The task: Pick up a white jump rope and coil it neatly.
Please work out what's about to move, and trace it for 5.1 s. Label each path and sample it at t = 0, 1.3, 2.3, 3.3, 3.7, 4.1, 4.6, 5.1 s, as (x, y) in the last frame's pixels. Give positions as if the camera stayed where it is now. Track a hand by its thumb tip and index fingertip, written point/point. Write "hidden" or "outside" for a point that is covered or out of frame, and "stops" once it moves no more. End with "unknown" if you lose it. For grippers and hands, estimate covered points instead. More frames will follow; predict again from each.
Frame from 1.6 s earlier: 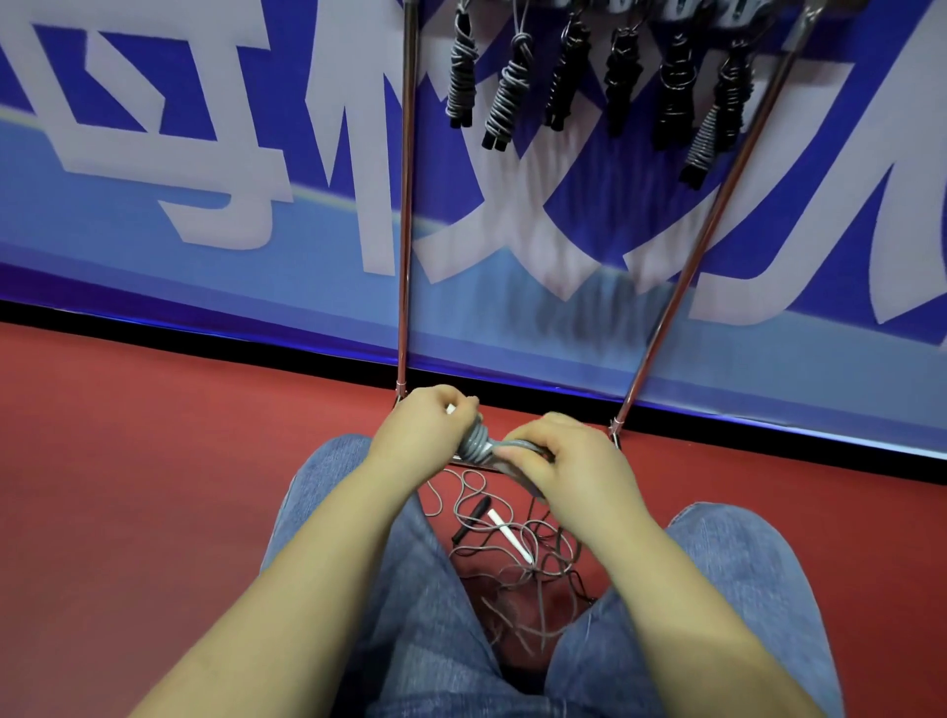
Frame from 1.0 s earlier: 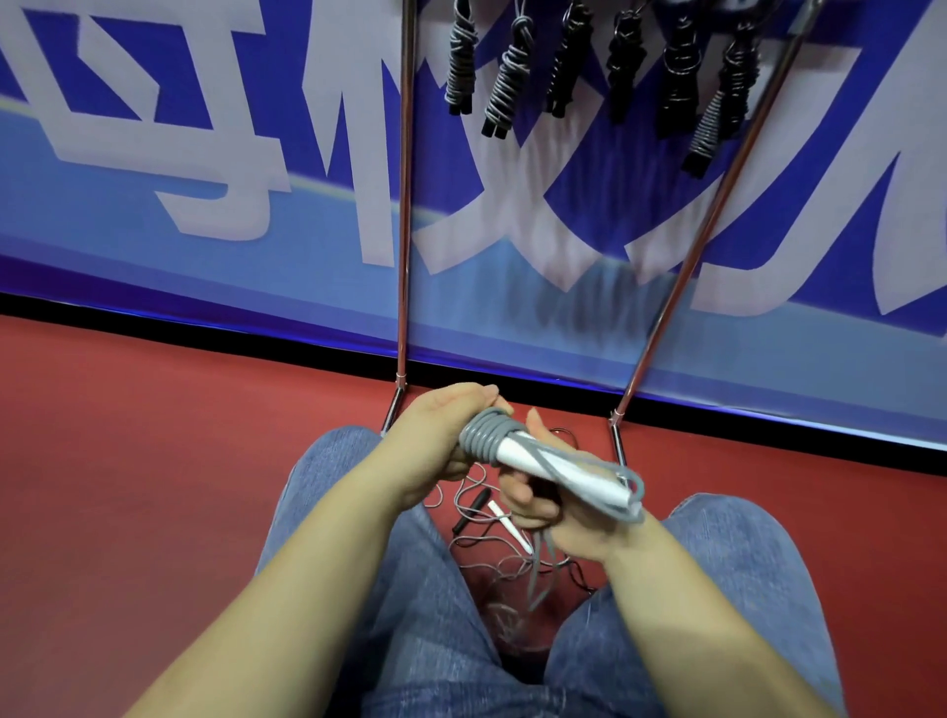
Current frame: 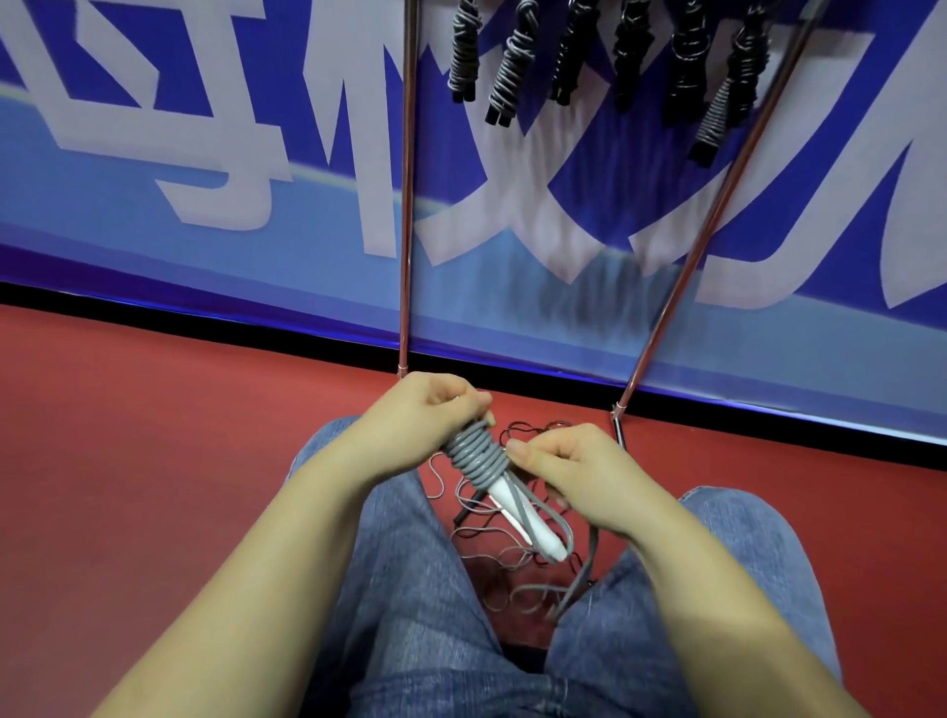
white-handled jump rope with gray cord: (488, 468) (493, 418) (482, 376) (523, 431) (531, 402) (468, 373) (479, 410) (497, 383)
left hand: (499, 392)/(492, 426) (462, 349)/(476, 381) (426, 329)/(453, 351) (491, 349)/(504, 386) (466, 338)/(489, 367) (413, 315)/(437, 345) (455, 330)/(465, 363) (439, 325)/(459, 351)
right hand: (499, 444)/(526, 489) (525, 392)/(528, 412) (495, 424)/(482, 427) (552, 408)/(559, 470) (547, 412)/(544, 426) (493, 413)/(486, 442) (513, 409)/(537, 460) (544, 351)/(534, 407)

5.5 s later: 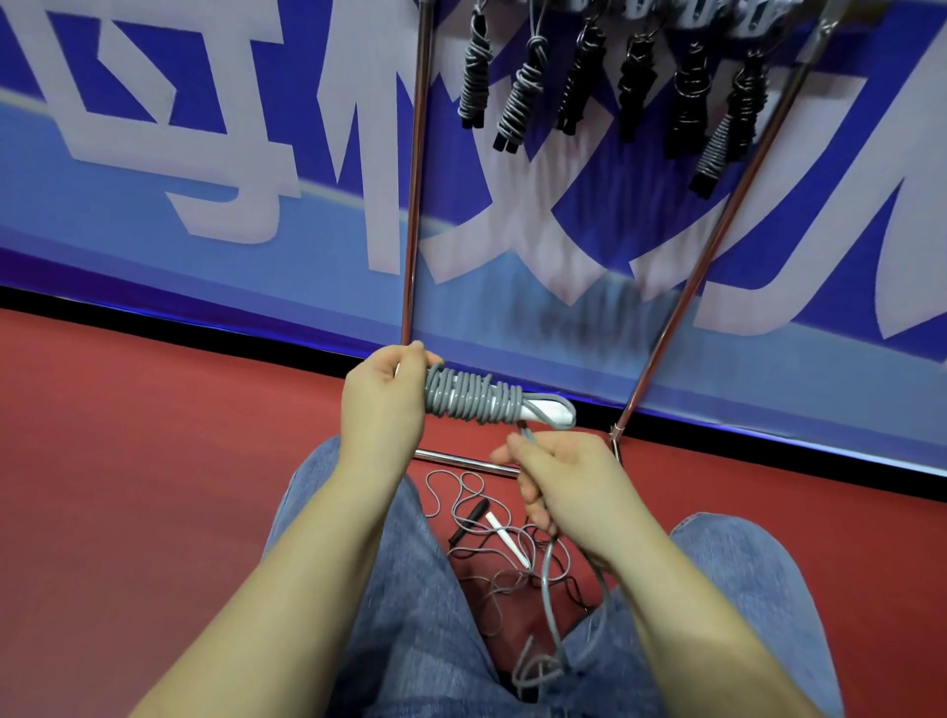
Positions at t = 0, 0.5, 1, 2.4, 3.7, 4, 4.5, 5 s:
white-handled jump rope with gray cord: (479, 398) (484, 413) (494, 431) (519, 441) (506, 363) (525, 437) (606, 495) (520, 403)
left hand: (418, 339)/(442, 369) (453, 345)/(463, 378) (465, 347)/(474, 386) (548, 428)/(557, 475) (502, 407)/(499, 385) (498, 465)/(498, 462) (579, 533)/(578, 497) (528, 449)/(523, 432)
right hand: (509, 436)/(488, 468) (529, 446)/(548, 437) (554, 414)/(554, 493) (578, 386)/(589, 431) (527, 432)/(517, 437) (531, 423)/(552, 437) (548, 423)/(589, 448) (545, 430)/(534, 463)

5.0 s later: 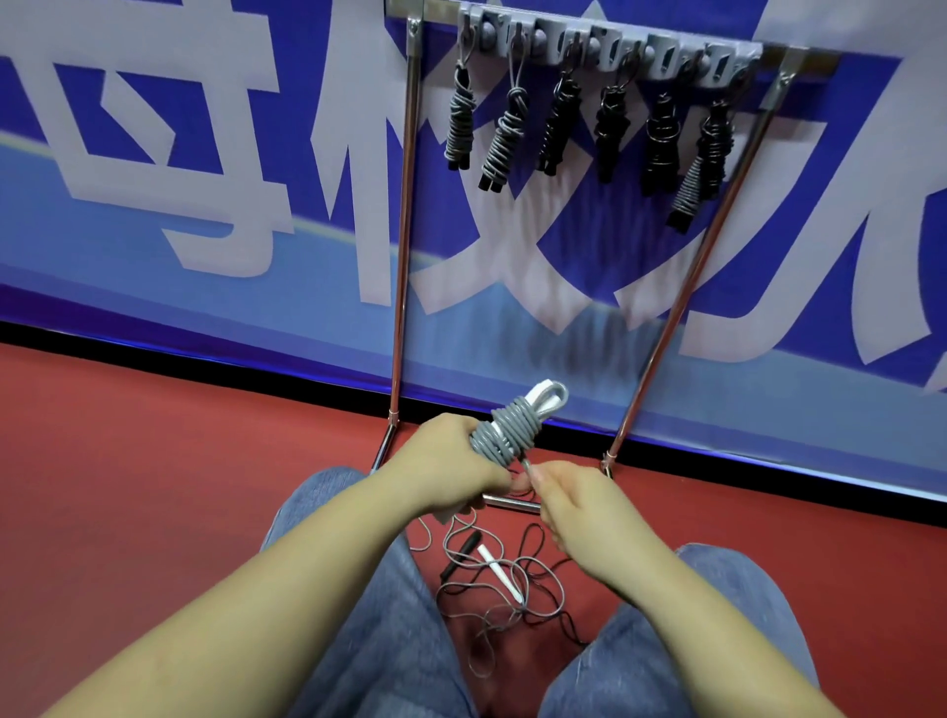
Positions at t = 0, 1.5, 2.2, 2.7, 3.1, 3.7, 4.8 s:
white-handled jump rope with gray cord: (500, 438) (502, 468) (499, 455) (498, 496) (479, 507) (478, 514) (474, 522)
left hand: (509, 485)/(503, 468) (516, 535)/(508, 497) (508, 496)/(499, 480) (520, 397)/(554, 453) (483, 402)/(535, 462) (501, 407)/(526, 469) (509, 420)/(538, 471)
right hand: (525, 465)/(514, 499) (552, 433)/(557, 454) (510, 434)/(523, 450) (504, 441)/(503, 463) (529, 442)/(536, 451) (519, 427)/(524, 420) (503, 456)/(505, 409)

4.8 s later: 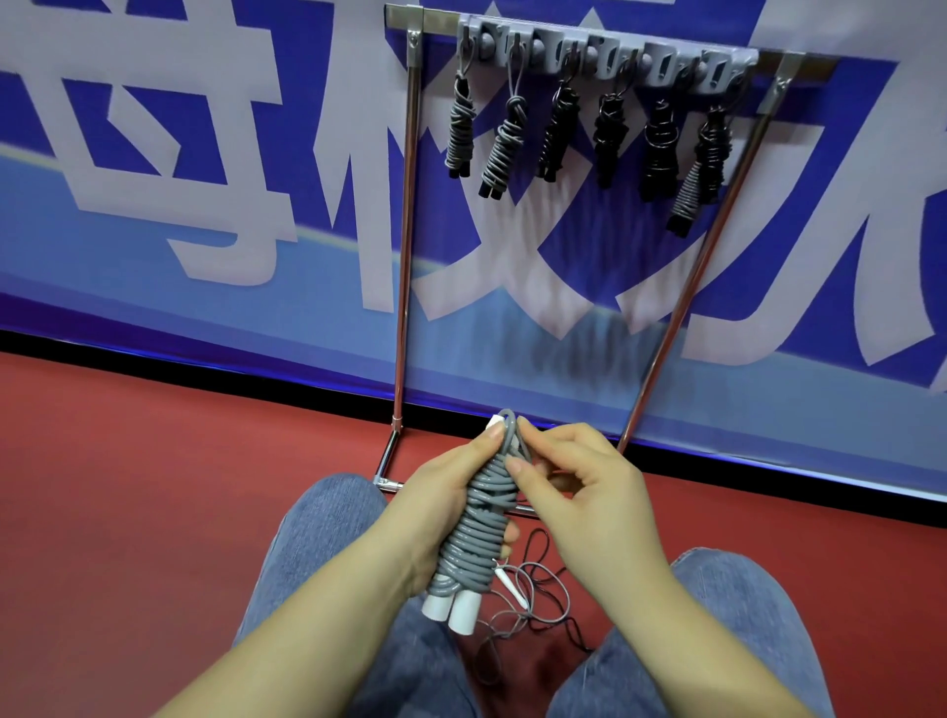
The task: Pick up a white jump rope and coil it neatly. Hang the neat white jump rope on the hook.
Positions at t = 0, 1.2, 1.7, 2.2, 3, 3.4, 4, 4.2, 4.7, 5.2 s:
white-handled jump rope with gray cord: (478, 527) (494, 464) (514, 436) (501, 442) (575, 339) (606, 294) (653, 203) (666, 175) (651, 191) (656, 177)
left hand: (512, 426)/(541, 476) (529, 469)/(528, 432) (562, 425)/(530, 381) (568, 425)/(561, 390) (618, 221)/(627, 246) (652, 170)/(659, 188) (700, 69)/(692, 88) (699, 44)/(686, 68) (680, 76)/(669, 100) (673, 101)/(661, 102)
right hand: (507, 461)/(507, 415) (543, 428)/(525, 420) (585, 368)/(572, 365) (591, 318)/(576, 318) (645, 192)/(629, 195) (680, 143)/(667, 147) (716, 50)/(715, 54) (714, 23)/(713, 32) (699, 67)/(694, 76) (696, 55)/(699, 53)

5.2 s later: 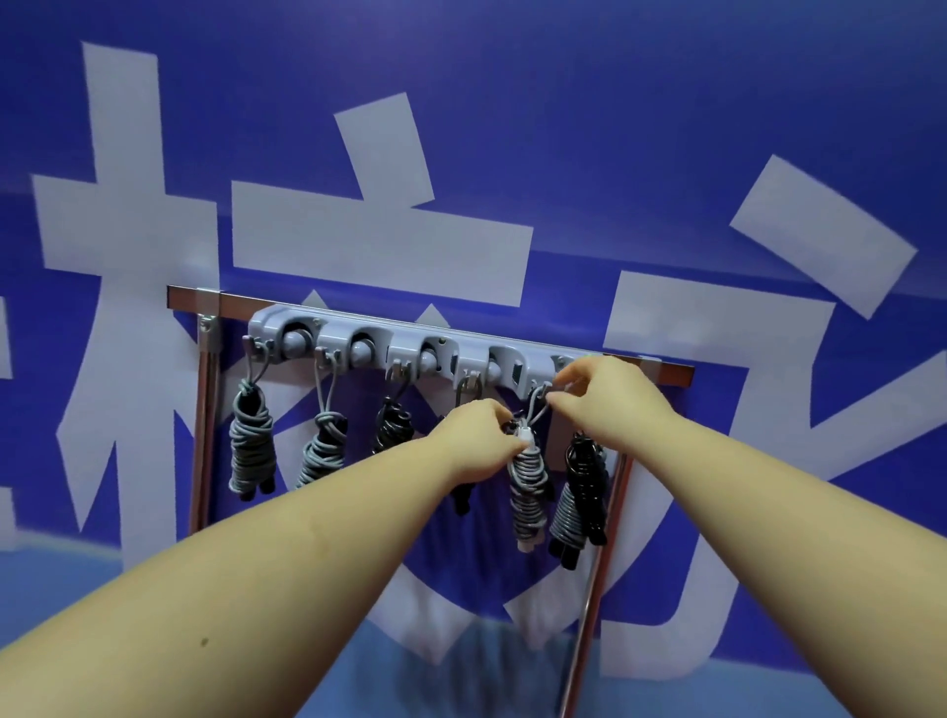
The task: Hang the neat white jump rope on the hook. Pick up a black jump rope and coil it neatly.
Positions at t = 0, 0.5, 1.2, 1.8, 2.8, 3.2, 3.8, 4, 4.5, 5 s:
left hand: (529, 439)/(516, 427) (412, 620)/(426, 548) outside outside outside outside outside outside unknown
right hand: (546, 392)/(552, 384) (428, 670)/(434, 567) outside outside outside outside outside outside outside outside

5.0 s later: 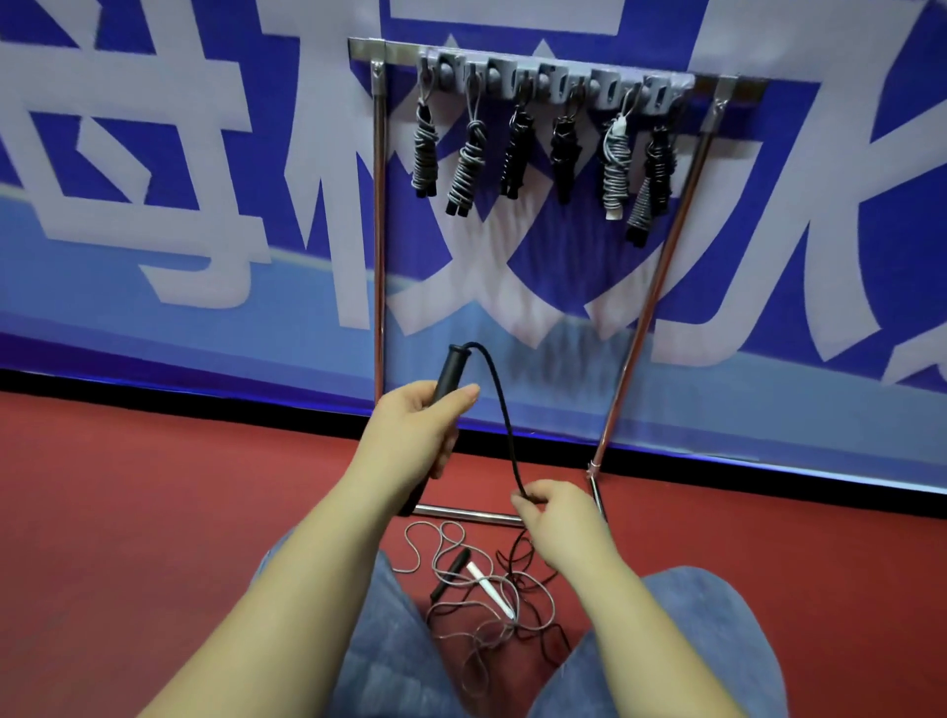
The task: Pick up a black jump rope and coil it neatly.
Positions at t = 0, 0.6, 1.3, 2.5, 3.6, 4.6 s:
black jump rope: (451, 392) (448, 445) (420, 445) (412, 439) (408, 442) (424, 450)
left hand: (472, 388)/(465, 411) (485, 446)/(488, 470) (458, 397)/(476, 406) (448, 390)/(451, 390) (437, 385)/(448, 383) (449, 398)/(458, 403)
right hand: (513, 495)/(512, 499) (562, 410)/(540, 411) (484, 470)/(488, 486) (495, 469)/(491, 474) (498, 479)/(499, 493) (504, 488)/(501, 480)

